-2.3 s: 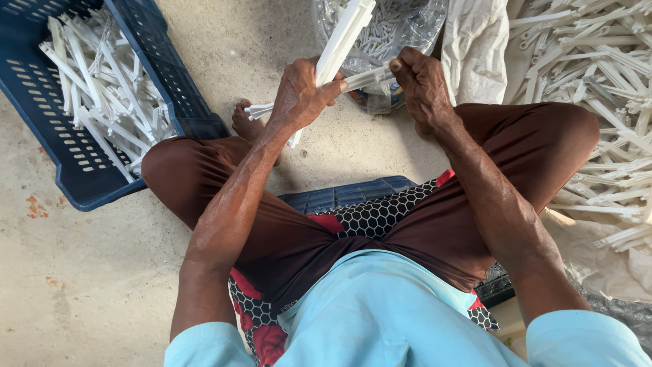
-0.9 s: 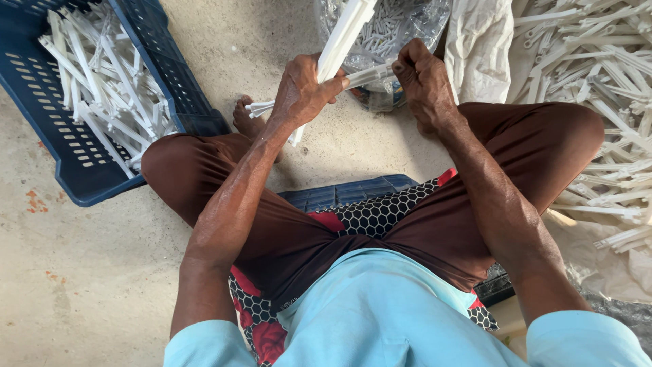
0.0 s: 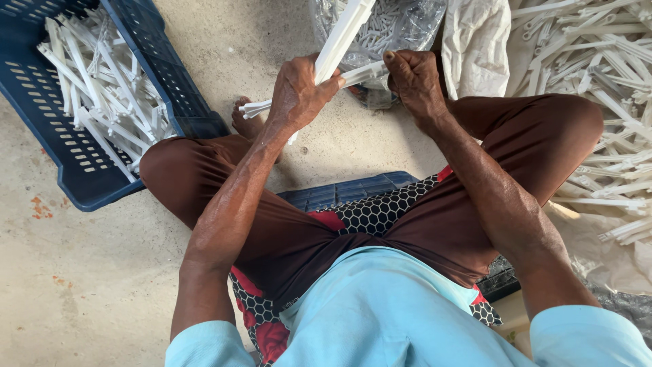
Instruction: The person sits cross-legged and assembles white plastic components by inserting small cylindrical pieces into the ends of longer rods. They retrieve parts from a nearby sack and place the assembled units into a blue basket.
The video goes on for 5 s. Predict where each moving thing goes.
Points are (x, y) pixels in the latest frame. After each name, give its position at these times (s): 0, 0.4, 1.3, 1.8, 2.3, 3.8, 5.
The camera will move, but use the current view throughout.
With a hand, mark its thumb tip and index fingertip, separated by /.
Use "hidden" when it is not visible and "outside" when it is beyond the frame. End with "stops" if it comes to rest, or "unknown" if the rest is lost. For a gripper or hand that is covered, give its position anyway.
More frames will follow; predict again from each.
white plastic rod: (318, 88) (318, 85) (319, 84) (277, 62) hidden hidden hidden
white plastic rod: (325, 63) (324, 61) (332, 61) (270, 46) hidden (332, 77) (330, 83)
white plastic rod: (331, 64) (330, 62) (338, 64) (278, 47) hidden (324, 57) (326, 63)
left hand: (342, 84)/(335, 77) (341, 82)/(334, 73) (344, 79)/(335, 69) (290, 50)/(277, 41) unknown
right hand: (389, 54)/(390, 84) (391, 54)/(397, 78) (393, 56)/(395, 86) (407, 58)/(411, 66) (391, 78)/(390, 71) (414, 46)/(419, 42) (398, 54)/(406, 59)

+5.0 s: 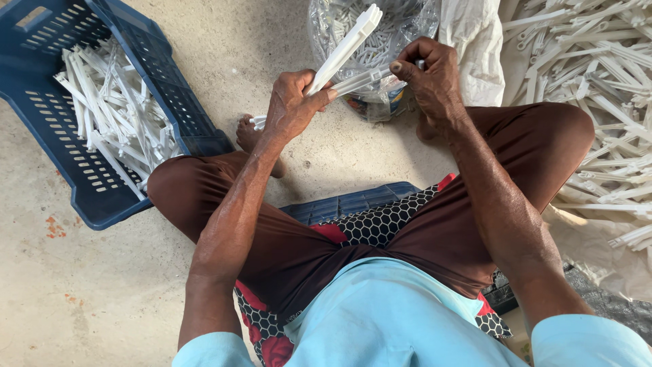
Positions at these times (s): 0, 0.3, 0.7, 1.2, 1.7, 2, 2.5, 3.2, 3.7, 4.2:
right hand: (391, 65)/(400, 69) (395, 55)/(398, 78) (400, 64)/(403, 71) (396, 61)/(401, 70) (397, 60)/(395, 81) (397, 64)/(400, 77) (399, 63)/(402, 77) (394, 62)/(400, 75) (393, 71)/(401, 81) (395, 68)/(400, 81)

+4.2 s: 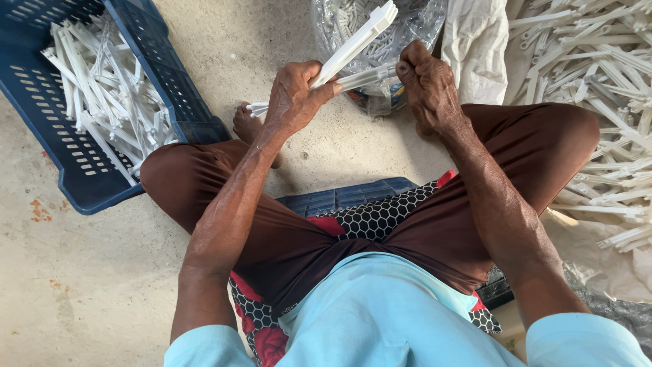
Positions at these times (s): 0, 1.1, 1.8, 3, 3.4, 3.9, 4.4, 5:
white plastic rod: (330, 68) (329, 68) (330, 69) (55, 83) (245, 40) (329, 67) (319, 62) (327, 71)
small white plastic pin: hidden hidden hidden (401, 74) (426, 61) (412, 37) (405, 52) (416, 40)
left hand: (339, 88)/(329, 89) (340, 87)/(328, 89) (339, 86)/(323, 93) (36, 50)/(7, 47) (233, 55)/(229, 56) (335, 74)/(328, 74) (325, 61)/(322, 67) (334, 68)/(329, 78)
right hand: (405, 64)/(407, 78) (396, 62)/(404, 76) (395, 60)/(402, 76) (385, 81)/(386, 73) (403, 57)/(403, 53) (421, 36)/(422, 37) (411, 50)/(417, 48) (432, 30)/(432, 35)

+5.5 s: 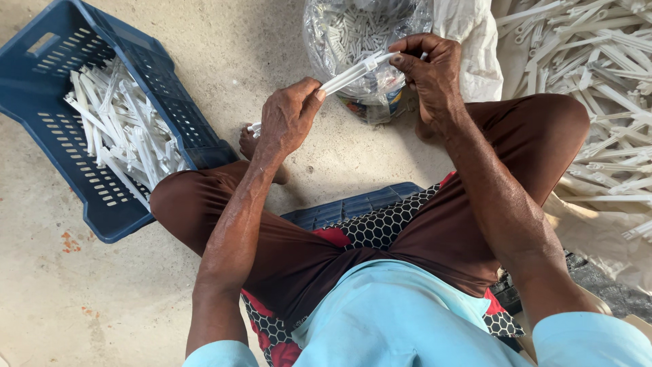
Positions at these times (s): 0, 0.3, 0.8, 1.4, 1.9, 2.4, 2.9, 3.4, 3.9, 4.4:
white plastic rod: (322, 91) (320, 94) (320, 94) (321, 96) (320, 95) (319, 97) (319, 98) (318, 100) stops
right hand: (391, 56)/(394, 49) (391, 58)/(393, 52) (387, 63)/(394, 57) (387, 51)/(392, 72) (396, 54)/(396, 70) (394, 57)/(393, 77) (392, 60)/(395, 84) (388, 63)/(395, 83) (388, 63)/(396, 81) (383, 72)/(397, 87)

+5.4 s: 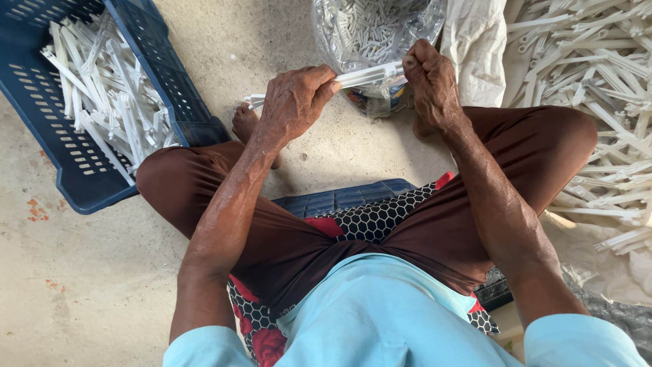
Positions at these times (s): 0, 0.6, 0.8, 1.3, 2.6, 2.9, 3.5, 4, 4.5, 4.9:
white plastic rod: (327, 84) (327, 85) (327, 84) (325, 84) (322, 87) (323, 86) (326, 74) (27, 25) hidden hidden
white plastic rod: hidden hidden hidden hidden hidden hidden hidden hidden (577, 113) (518, 110)
left hand: (340, 85)/(332, 88) (340, 87)/(331, 88) (340, 85)/(329, 88) (338, 85)/(328, 88) (339, 88)/(329, 92) (340, 87)/(330, 86) (341, 77)/(330, 79) outside (240, 41)/(231, 29) (234, 23)/(224, 13)
right hand: (410, 56)/(414, 76) (405, 56)/(408, 82) (410, 61)/(413, 78) (406, 59)/(409, 79) (401, 61)/(410, 75) (404, 52)/(405, 83) (424, 55)/(423, 69) (394, 80)/(395, 85) outside/(642, 107) (503, 134)/(524, 134)

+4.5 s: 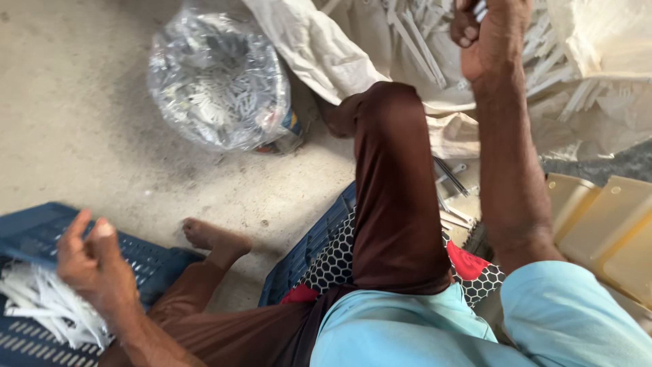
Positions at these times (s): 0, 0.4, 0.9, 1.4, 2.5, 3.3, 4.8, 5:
white plastic rod: (412, 46) (412, 46) (425, 31) (221, 132) (220, 215) (208, 213) (219, 222) (219, 222)
white plastic rod: (425, 48) (413, 28) (431, 32) (280, 126) (238, 206) (225, 201) (237, 209) (238, 209)
small white plastic pin: hidden hidden hidden hidden (313, 145) (275, 152) (266, 160) (267, 161)
left hand: (105, 225)/(93, 217) (91, 213)/(80, 207) (124, 197)/(117, 191) (200, 248)/(192, 191) (237, 232)/(228, 218) (219, 220)/(220, 217) (227, 221)/(229, 225) (229, 220)/(230, 226)
right hand: outside/(473, 5) (416, 59)/(434, 45) (429, 58)/(439, 55) (303, 194)/(319, 188) (297, 127)/(289, 131) (269, 139)/(270, 142) (268, 157)/(267, 150) (269, 157)/(268, 151)

